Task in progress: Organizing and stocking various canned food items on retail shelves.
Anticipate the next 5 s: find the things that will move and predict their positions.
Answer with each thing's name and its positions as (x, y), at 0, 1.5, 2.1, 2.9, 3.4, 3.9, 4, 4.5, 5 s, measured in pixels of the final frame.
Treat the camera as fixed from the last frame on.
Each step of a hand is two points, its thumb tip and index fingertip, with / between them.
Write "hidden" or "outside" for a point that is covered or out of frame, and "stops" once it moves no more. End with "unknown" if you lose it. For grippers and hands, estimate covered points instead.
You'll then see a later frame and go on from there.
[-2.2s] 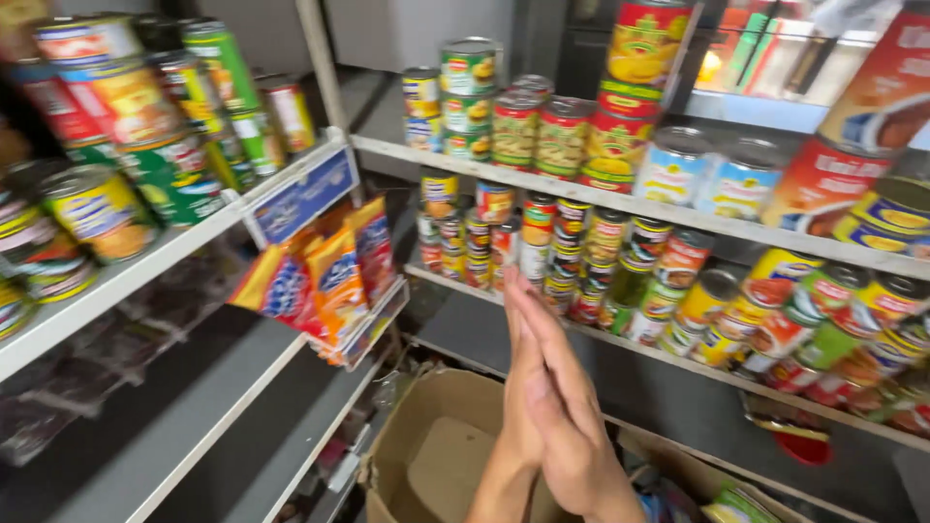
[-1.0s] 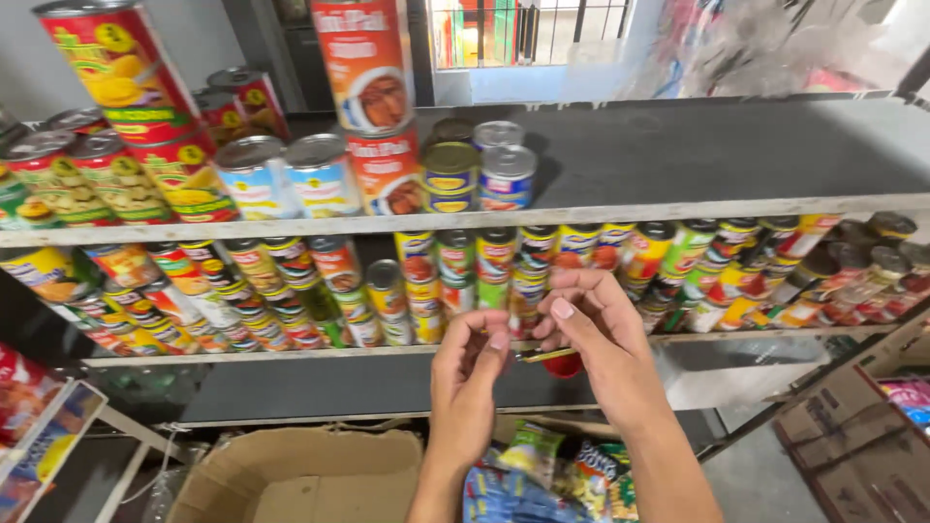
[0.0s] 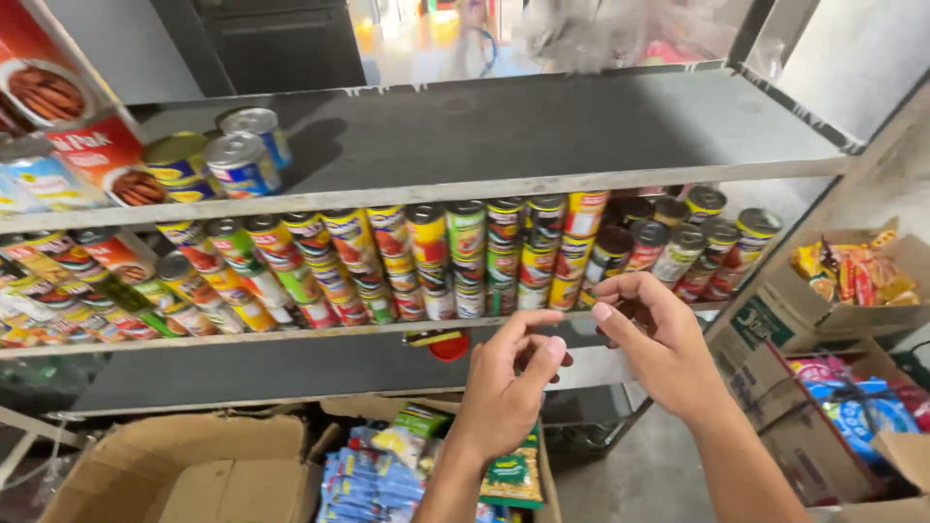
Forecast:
black Family's sardines can: (683, 251) (720, 218) (781, 233) (670, 313) (663, 321) (687, 265) (680, 258) (559, 308) outside
yellow Argentina corned beef can: (750, 238) (724, 239) (795, 244) (773, 342) (718, 328) (707, 252) (697, 240) (606, 273) (393, 415)
left hand: (560, 344)/(561, 318) (745, 243)/(748, 196) (814, 247)/(802, 200) (704, 308)/(641, 280) (649, 272)/(654, 256) (672, 218)/(710, 202) (680, 222)/(700, 189) (585, 284)/(562, 257) outside/(250, 497)
right hand: (601, 311)/(599, 296) (767, 248)/(759, 206) (838, 248)/(870, 179) (804, 325)/(809, 296) (782, 291)/(727, 271) (773, 189)/(713, 193) (763, 175)/(705, 182) (652, 226)/(593, 235) (366, 383)/(301, 451)

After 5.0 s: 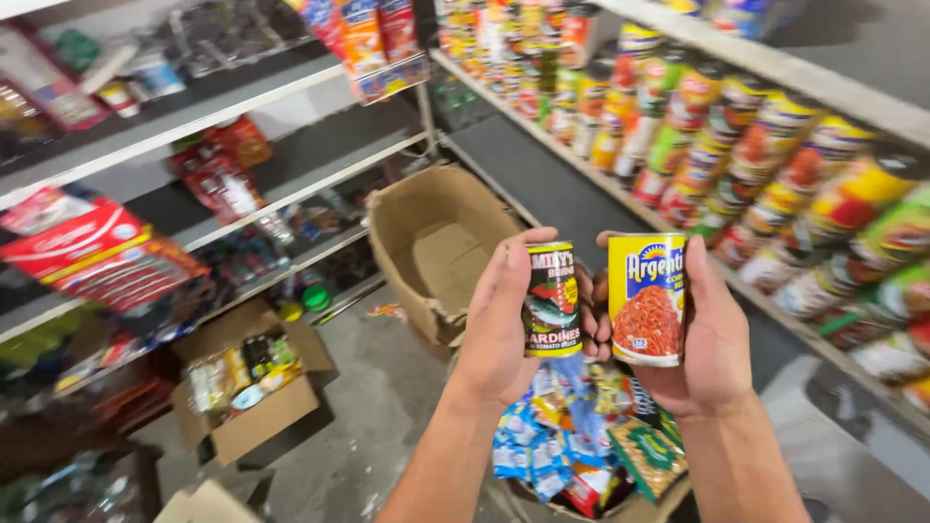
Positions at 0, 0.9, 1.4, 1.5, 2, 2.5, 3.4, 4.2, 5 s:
black Family's sardines can: (549, 301) (157, 191) (92, 63) (87, 50) (75, 13) outside outside outside outside
yellow Argentina corned beef can: (647, 299) (261, 161) (190, 49) (181, 38) (151, 12) outside outside outside outside
left hand: (512, 249)/(554, 235) (153, 173)/(172, 163) (50, 37)/(94, 33) (42, 24)/(89, 20) outside outside outside outside outside
right hand: (700, 239)/(601, 242) (255, 125)/(229, 135) outside/(155, 23) outside/(150, 12) outside outside outside outside outside

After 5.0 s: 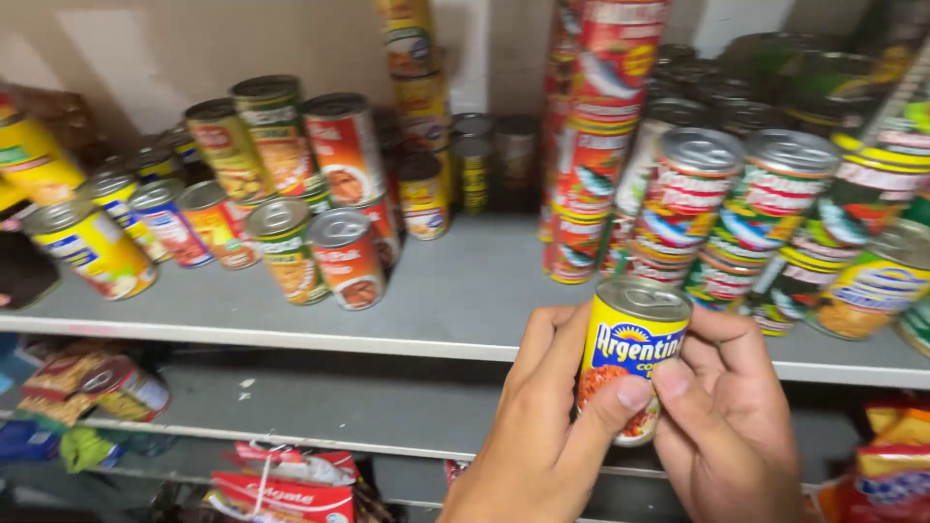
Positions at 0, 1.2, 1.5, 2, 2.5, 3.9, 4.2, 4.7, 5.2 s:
yellow Argentina corned beef can: (629, 360) (198, 312) (82, 294) outside outside (19, 179) stops
left hand: (638, 384)/(616, 302) (105, 354)/(132, 277) outside/(6, 260) outside outside (12, 276)/outside (27, 283)/outside (54, 339)/(7, 309) (396, 364)/(372, 322)
right hand: (672, 371)/(674, 311) (178, 365)/(198, 284) (38, 353)/(63, 266) outside outside (2, 263)/(18, 214) outside/(19, 224) (118, 338)/(147, 316) (504, 360)/(519, 339)

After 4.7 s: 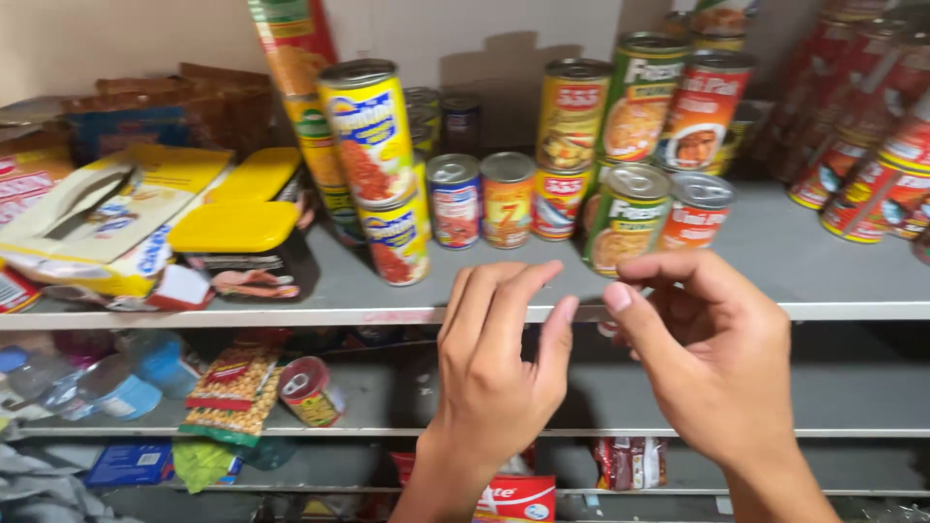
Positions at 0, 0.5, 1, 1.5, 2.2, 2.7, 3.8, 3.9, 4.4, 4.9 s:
left hand: (561, 299)/(549, 263) outside outside outside outside outside outside outside outside outside
right hand: (616, 295)/(623, 272) outside outside outside outside outside outside outside outside outside

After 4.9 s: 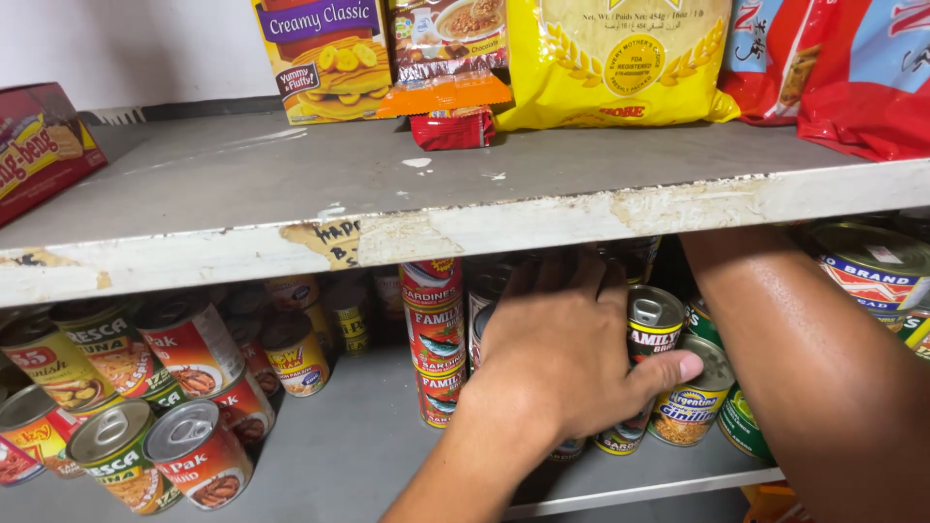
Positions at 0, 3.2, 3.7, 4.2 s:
left hand: (698, 362)/(608, 272) (666, 477)/(668, 314) (663, 480)/(669, 315) (662, 474)/(611, 271)

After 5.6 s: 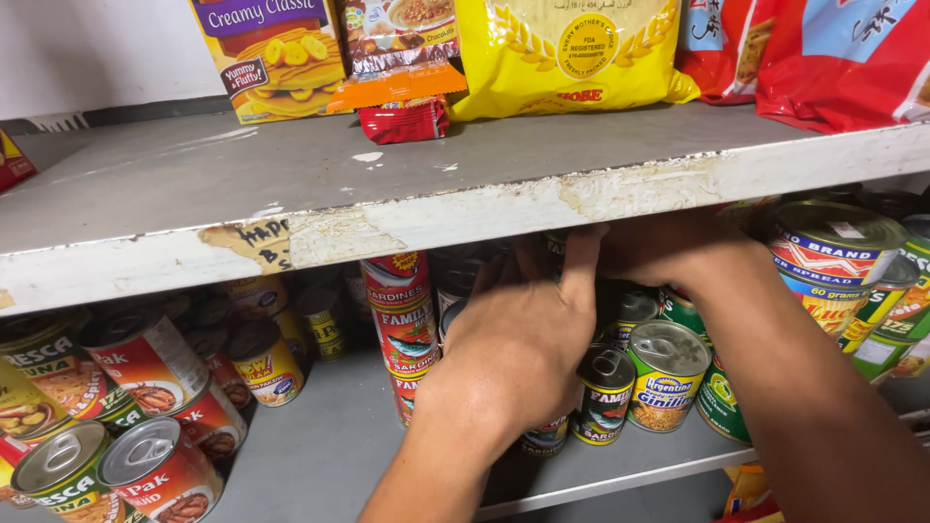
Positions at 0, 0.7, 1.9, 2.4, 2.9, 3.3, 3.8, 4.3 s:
right hand: (576, 247)/(574, 204) (601, 257)/(586, 238) outside/(878, 504) unknown

